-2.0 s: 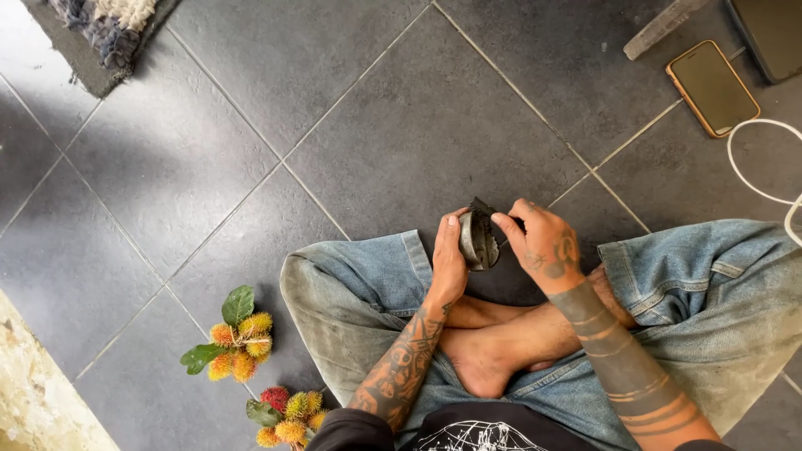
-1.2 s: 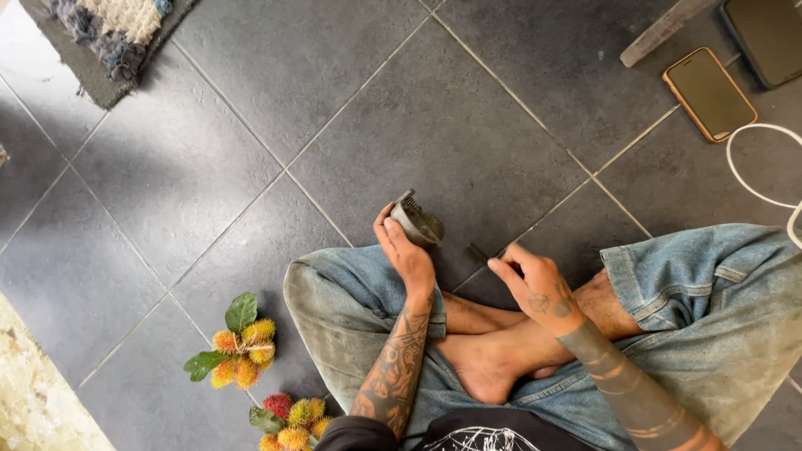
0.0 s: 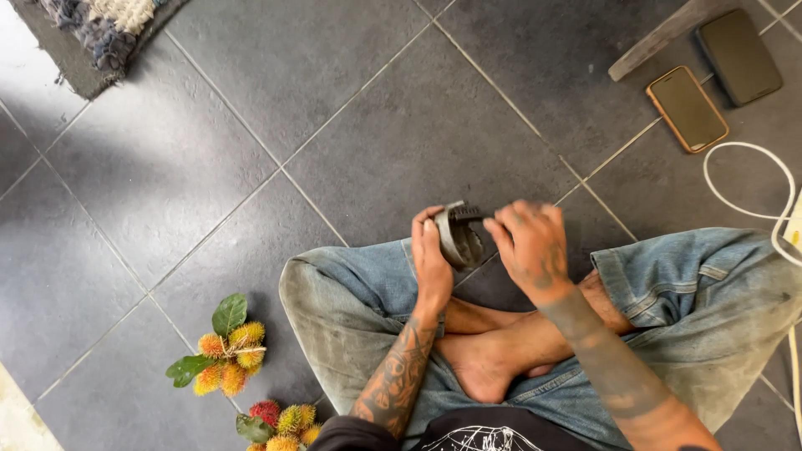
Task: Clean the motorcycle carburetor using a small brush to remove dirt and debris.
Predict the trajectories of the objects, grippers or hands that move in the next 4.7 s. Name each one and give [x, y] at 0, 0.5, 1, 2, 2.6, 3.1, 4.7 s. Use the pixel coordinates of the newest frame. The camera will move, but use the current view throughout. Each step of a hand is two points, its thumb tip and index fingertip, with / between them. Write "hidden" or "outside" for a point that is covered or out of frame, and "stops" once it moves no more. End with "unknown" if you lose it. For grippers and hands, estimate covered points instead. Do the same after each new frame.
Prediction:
gray metal carburetor part: [459, 237] [457, 236] [448, 235] [457, 249] [467, 256] [457, 247] [468, 236]
small black brush: [491, 219] [519, 212] [532, 210] [523, 241] [509, 240] [515, 225] [510, 209]
left hand: [424, 221]/[439, 209] [434, 216]/[452, 206] [432, 215]/[456, 219] [458, 228]/[454, 215] [465, 225]/[473, 230] [458, 218]/[465, 231] [465, 212]/[472, 227]
right hand: [486, 224]/[499, 228] [504, 215]/[514, 211] [515, 211]/[523, 209] [498, 241]/[505, 242] [493, 242]/[499, 246] [504, 224]/[506, 227] [495, 215]/[498, 216]

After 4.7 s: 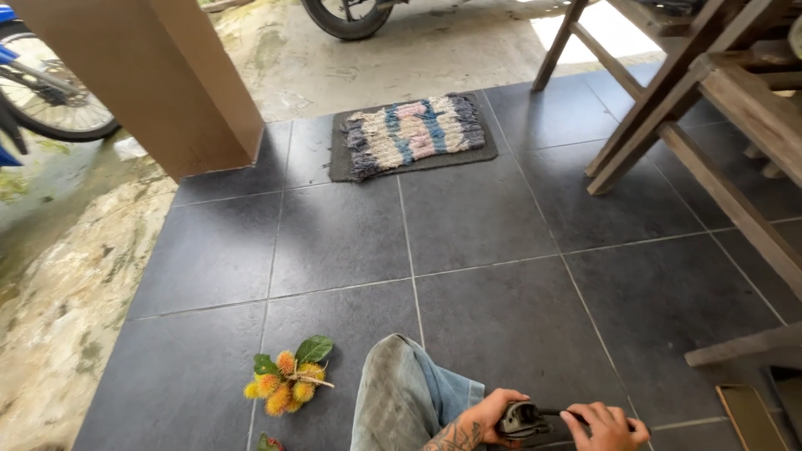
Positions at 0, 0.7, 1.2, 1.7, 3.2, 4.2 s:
gray metal carburetor part: [523, 422] [493, 421] [510, 365] [533, 350] [545, 339] [552, 340]
small black brush: [574, 416] [572, 409] [586, 346] [572, 332] [572, 342] [594, 343]
left hand: [529, 399]/[530, 415] [500, 390]/[510, 412] [516, 340]/[522, 358] [539, 327]/[552, 342] [544, 318]/[555, 325] [550, 319]/[563, 327]
right hand: [559, 413]/[560, 416] [524, 407]/[533, 407] [576, 343]/[587, 350] [569, 332]/[577, 337] [571, 338]/[574, 342] [583, 344]/[592, 349]

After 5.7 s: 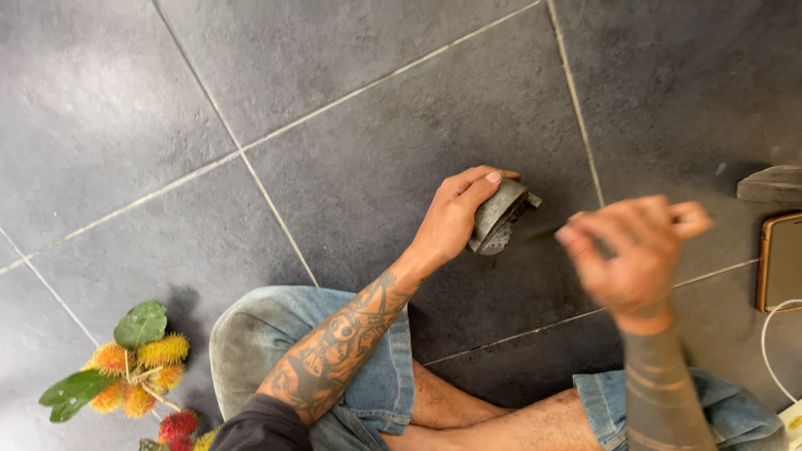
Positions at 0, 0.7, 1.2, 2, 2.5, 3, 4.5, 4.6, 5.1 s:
gray metal carburetor part: [500, 217] [501, 197] [460, 170] hidden hidden hidden [424, 251] [418, 263] [423, 272]
small black brush: [570, 228] [535, 200] [509, 223] [576, 202] hidden hidden [433, 266] [497, 272] [523, 306]
left hand: [496, 174]/[522, 182] [484, 168]/[495, 154] [437, 161]/[437, 136] unknown
right hand: [556, 223]/[570, 225] [552, 213]/[542, 191] [533, 246]/[514, 220] [567, 237]/[570, 201] unknown

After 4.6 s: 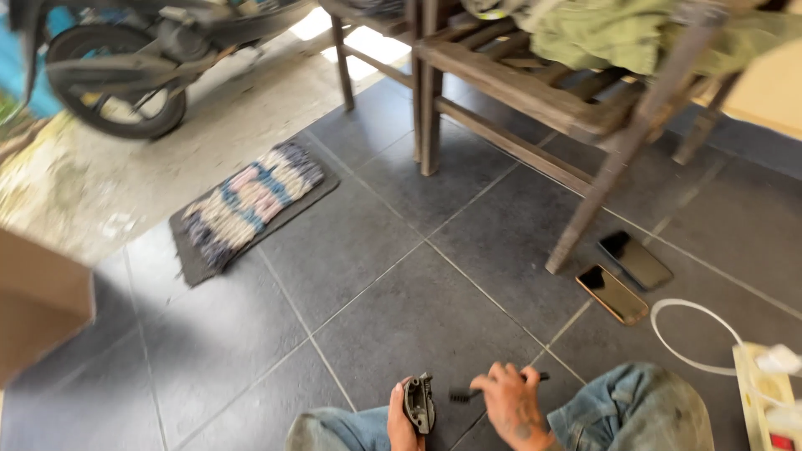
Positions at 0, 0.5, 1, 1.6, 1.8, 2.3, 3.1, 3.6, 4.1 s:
gray metal carburetor part: [419, 403] [446, 436] [457, 435] [462, 438] [462, 438] [458, 438] [446, 432] stops
small black brush: [489, 388] [502, 384] [495, 388] [490, 385] [492, 384] [490, 398] [479, 401] [493, 380] [508, 374]
left hand: [399, 383]/[418, 377] [435, 407]/[450, 406] [434, 411]/[450, 404] [442, 412]/[457, 405] [444, 412]/[457, 405] [436, 411]/[449, 404] [428, 414]/[439, 403] [430, 418]/[439, 404] [449, 426]/[431, 401]
right hand: [487, 394]/[465, 394] [456, 416]/[467, 416] [476, 401]/[491, 403] [476, 394]/[489, 395] [478, 391]/[491, 393] [464, 423]/[482, 421] [470, 392]/[483, 396] [476, 385]/[487, 388] [489, 377]/[497, 376]

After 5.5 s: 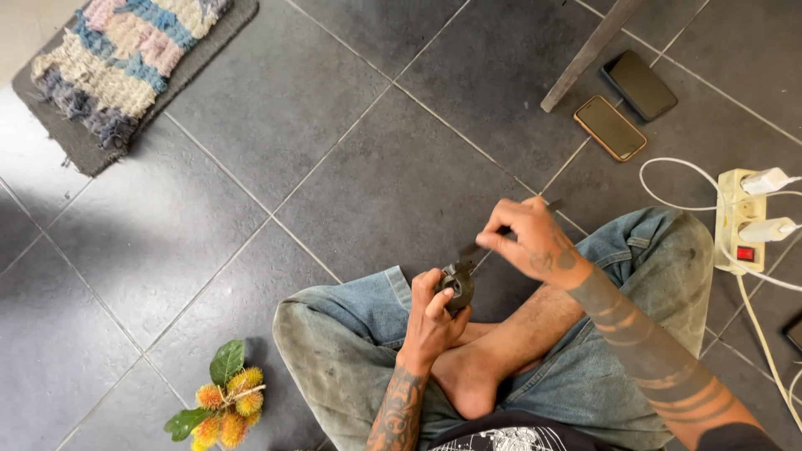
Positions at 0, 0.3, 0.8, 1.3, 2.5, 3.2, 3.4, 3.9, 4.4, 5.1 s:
gray metal carburetor part: [456, 286] [450, 277] [449, 288] [438, 296] [447, 295] [435, 298] [431, 300] [433, 305] stops
small black brush: [499, 233] [493, 241] [503, 243] [488, 262] [505, 268] [483, 297] [477, 308] [475, 306] [470, 305] [482, 297]
left hand: [460, 297]/[451, 290] [458, 292]/[440, 288] [454, 301]/[427, 283] [427, 291]/[440, 268] [442, 280]/[463, 274] [425, 286]/[431, 261] [422, 285]/[432, 262] [431, 290]/[440, 271] stops
right hand: [474, 246]/[486, 243] [470, 253]/[482, 252] [485, 243]/[496, 244] [479, 258]/[485, 261] [489, 265]/[500, 268] [481, 295]/[486, 299] [484, 299]/[492, 305] [476, 300]/[485, 308] [471, 299]/[477, 305] [482, 300]/[478, 296]

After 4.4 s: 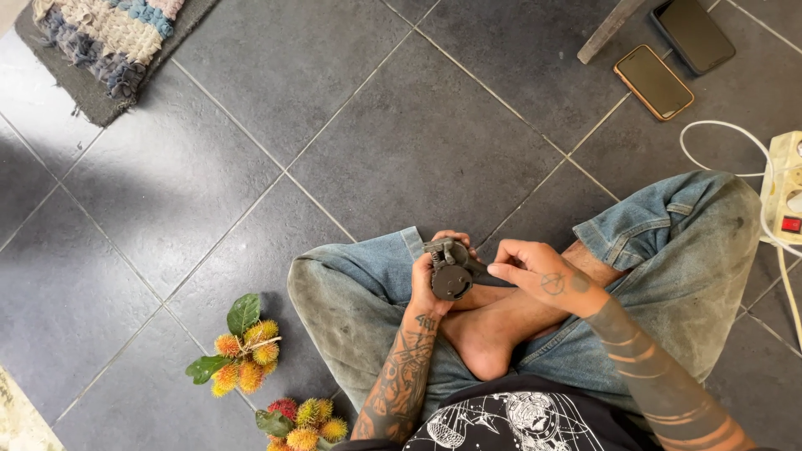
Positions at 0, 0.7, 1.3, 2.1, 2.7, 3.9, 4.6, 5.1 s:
gray metal carburetor part: [449, 271] [455, 273] [462, 263] [459, 265] [457, 261] [448, 259] [432, 254] [447, 259]
small black brush: [491, 269] [505, 260] [508, 239] [493, 267] [495, 261] [506, 259] [458, 305] [472, 282]
left hand: [451, 251]/[459, 236] [454, 250]/[464, 239] [455, 250]/[476, 234] [446, 248]/[461, 235] [442, 245]/[471, 229] [430, 241]/[467, 231] [411, 237]/[444, 228] [428, 241]/[458, 236]
right hand: [492, 263]/[499, 269] [505, 264]/[501, 259] [516, 249]/[509, 233] [507, 269]/[490, 254] [515, 273]/[494, 257] [519, 275]/[497, 257] [477, 313]/[465, 297] [475, 287]/[464, 264]

